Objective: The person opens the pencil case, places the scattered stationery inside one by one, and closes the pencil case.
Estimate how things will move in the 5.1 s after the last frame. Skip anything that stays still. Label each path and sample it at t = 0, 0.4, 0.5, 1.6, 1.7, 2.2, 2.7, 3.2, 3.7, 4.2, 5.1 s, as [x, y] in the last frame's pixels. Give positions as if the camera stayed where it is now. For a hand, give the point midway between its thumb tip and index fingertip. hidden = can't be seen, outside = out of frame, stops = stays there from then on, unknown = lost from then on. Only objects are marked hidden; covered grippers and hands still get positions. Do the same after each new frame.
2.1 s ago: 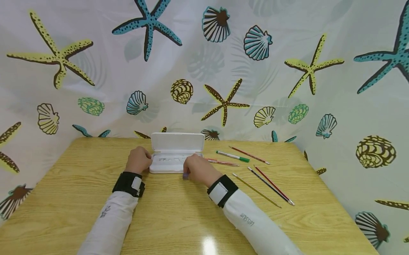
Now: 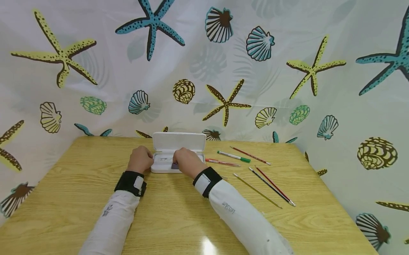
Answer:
orange eraser: hidden hidden hidden [221, 180] [221, 180] [221, 180] [221, 180] [221, 180] [217, 179] [217, 179] [214, 173]
right hand: [178, 161] [179, 159] [181, 158] [207, 157] [208, 159] [213, 166] [217, 169] [218, 173] [218, 177] [218, 177] [215, 171]

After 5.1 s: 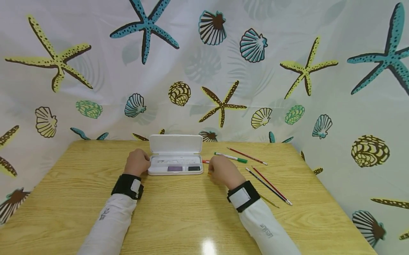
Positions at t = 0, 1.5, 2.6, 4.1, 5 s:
orange eraser: [210, 174] [161, 161] [156, 168] [159, 169] [159, 169]
right hand: [212, 172] [163, 159] [159, 166] [172, 158] [208, 162]

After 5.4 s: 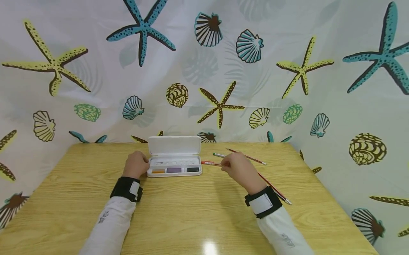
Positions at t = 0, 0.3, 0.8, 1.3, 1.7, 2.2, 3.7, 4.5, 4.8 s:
yellow pencil: [253, 191] [253, 191] [253, 191] [253, 191] [243, 183] [241, 183] [238, 179] [213, 164] [200, 156]
right hand: [221, 166] [231, 166] [241, 172] [242, 178] [244, 180] [243, 181] [242, 176] [217, 165] [204, 156]

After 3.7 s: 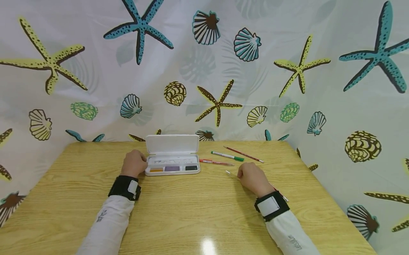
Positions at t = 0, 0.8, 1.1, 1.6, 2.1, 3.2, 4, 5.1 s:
yellow pencil: [236, 177] [211, 162] [198, 155] [181, 152] [173, 151] [168, 158] [167, 161] [168, 163]
right hand: [239, 174] [215, 163] [202, 155] [184, 151] [173, 149] [169, 155] [168, 159] [169, 159]

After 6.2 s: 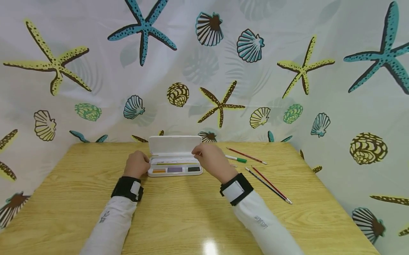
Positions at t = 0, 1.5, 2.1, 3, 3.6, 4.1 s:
dark blue pencil: [268, 185] [268, 185] [251, 179] [254, 178] [254, 176] [244, 163]
right hand: [195, 154] [253, 170] [254, 174] [256, 176] [254, 172] [246, 163]

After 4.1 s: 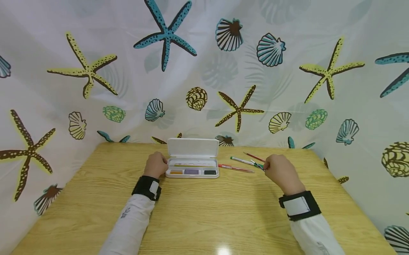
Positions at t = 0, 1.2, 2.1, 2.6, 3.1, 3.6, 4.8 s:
dark blue pencil: [263, 169] [210, 154] [185, 159] [184, 163] stops
right hand: [264, 169] [213, 153] [190, 159] stops

